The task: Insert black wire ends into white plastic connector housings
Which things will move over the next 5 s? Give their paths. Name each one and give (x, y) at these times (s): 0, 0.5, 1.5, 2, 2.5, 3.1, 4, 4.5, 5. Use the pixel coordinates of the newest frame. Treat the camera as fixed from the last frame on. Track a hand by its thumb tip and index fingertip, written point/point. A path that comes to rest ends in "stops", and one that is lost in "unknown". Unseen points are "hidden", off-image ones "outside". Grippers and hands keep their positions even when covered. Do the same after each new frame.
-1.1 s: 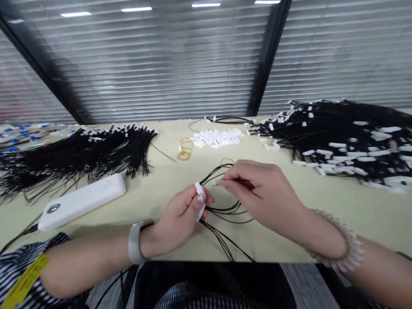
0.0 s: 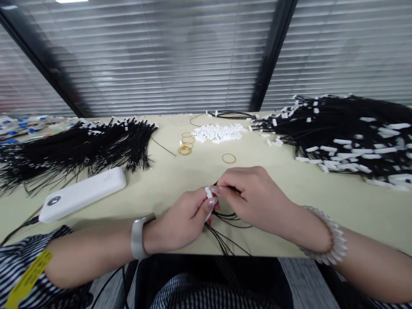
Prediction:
black wire harness with white connectors: (222, 215) (230, 206) (216, 184) (213, 176) (207, 171) (206, 174) (210, 174) (212, 212) (210, 224)
left hand: (215, 198)/(215, 213) (218, 197)/(218, 202) (209, 178)/(206, 181) (203, 173)/(201, 177) (199, 172)/(197, 178) (197, 176)/(194, 180) (187, 174)/(189, 172) (188, 211)/(185, 214) (190, 221)/(176, 219)
right hand: (221, 187)/(225, 197) (243, 144)/(242, 151) (210, 161)/(204, 167) (214, 158)/(212, 155) (216, 176)/(220, 184) (216, 181)/(227, 193) (210, 200)/(220, 200) (231, 192)/(226, 189) (235, 198)/(229, 194)

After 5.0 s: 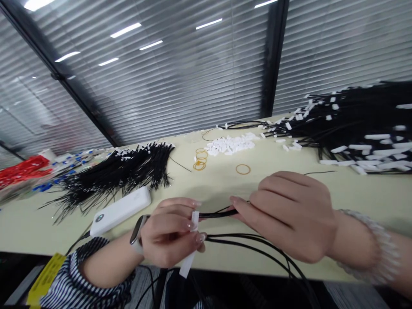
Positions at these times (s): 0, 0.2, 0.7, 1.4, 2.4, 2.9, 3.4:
black wire harness with white connectors: (221, 236) (222, 229) (211, 177) (176, 113) (167, 79) (154, 69) (139, 59)
left hand: (203, 233)/(190, 231) (205, 225)/(206, 229) (195, 181)/(197, 183) (172, 109)/(174, 110) (157, 84)/(163, 87) unknown
right hand: (243, 211)/(237, 207) (231, 216)/(233, 204) unknown

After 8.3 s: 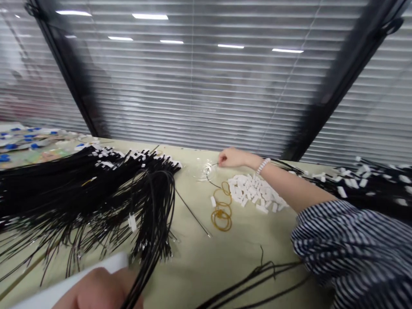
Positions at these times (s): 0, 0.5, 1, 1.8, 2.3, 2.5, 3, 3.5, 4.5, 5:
single black wire: (208, 175) (219, 189) (210, 174) (214, 174) (234, 109) (354, 85) hidden hidden hidden hidden
right hand: (219, 168)/(220, 166) (212, 186)/(214, 182) (217, 179)/(219, 176) (216, 174)/(218, 173) (282, 97)/(283, 104) outside unknown

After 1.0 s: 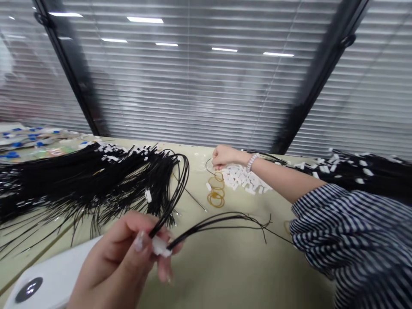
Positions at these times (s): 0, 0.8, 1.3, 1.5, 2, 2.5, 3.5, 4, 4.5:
black wire harness with white connectors: hidden (181, 241) (180, 235) (190, 238) hidden hidden hidden hidden hidden
single black wire: (206, 165) (210, 164) (224, 106) (302, 87) hidden hidden hidden hidden hidden
right hand: (212, 169)/(214, 167) (211, 163)/(213, 163) (259, 96)/(261, 101) (395, 45)/(392, 62) unknown

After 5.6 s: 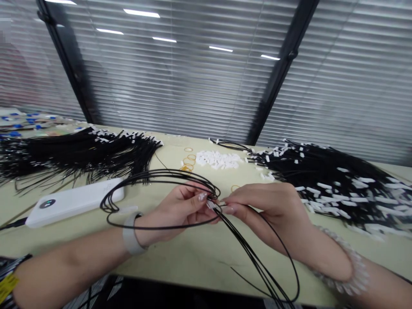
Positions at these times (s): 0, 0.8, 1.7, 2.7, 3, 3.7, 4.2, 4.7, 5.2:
black wire harness with white connectors: (212, 204) (212, 205) (212, 210) (213, 212) (213, 212) (214, 213) (218, 216) stops
single black wire: (297, 279) (317, 272) (312, 263) (319, 272) (317, 277) (301, 279) (314, 283) (310, 284) (305, 287)
left hand: (210, 199)/(210, 196) (210, 203)/(211, 199) (211, 206)/(212, 203) (208, 206)/(210, 203) (210, 208)/(212, 205) (213, 211)/(214, 208) (215, 212)/(214, 213) stops
right hand: (230, 210)/(223, 214) (231, 204)/(228, 215) (236, 212)/(230, 200) (239, 221)/(229, 216) (245, 226)/(224, 219) (240, 233)/(217, 228) (238, 236)/(224, 238) (238, 232)/(227, 238) (243, 232)/(229, 237)

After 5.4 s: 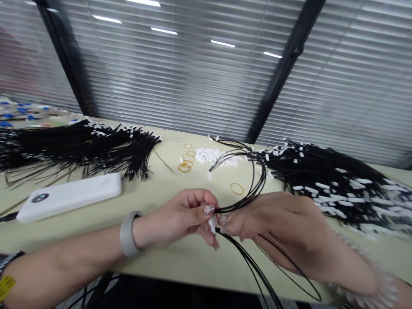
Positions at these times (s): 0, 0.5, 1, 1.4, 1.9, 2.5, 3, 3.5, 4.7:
single black wire: (315, 289) (302, 289) (293, 288) (303, 290) (302, 284) (301, 277) (303, 284) (304, 289) (308, 295)
left hand: (215, 212)/(215, 212) (216, 207)/(212, 210) (221, 213)/(213, 215) (220, 217)/(214, 218) (224, 214)/(215, 218) (220, 211)/(212, 214) (215, 216)/(211, 220) (218, 216)/(214, 217) (218, 216)/(214, 218)
right hand: (246, 230)/(234, 238) (238, 218)/(233, 228) (247, 230)/(232, 242) (244, 238)/(242, 250) (246, 246)/(245, 263) (248, 229)/(239, 240) (260, 236)/(251, 252) (262, 243)/(255, 258) (257, 247)/(250, 260)

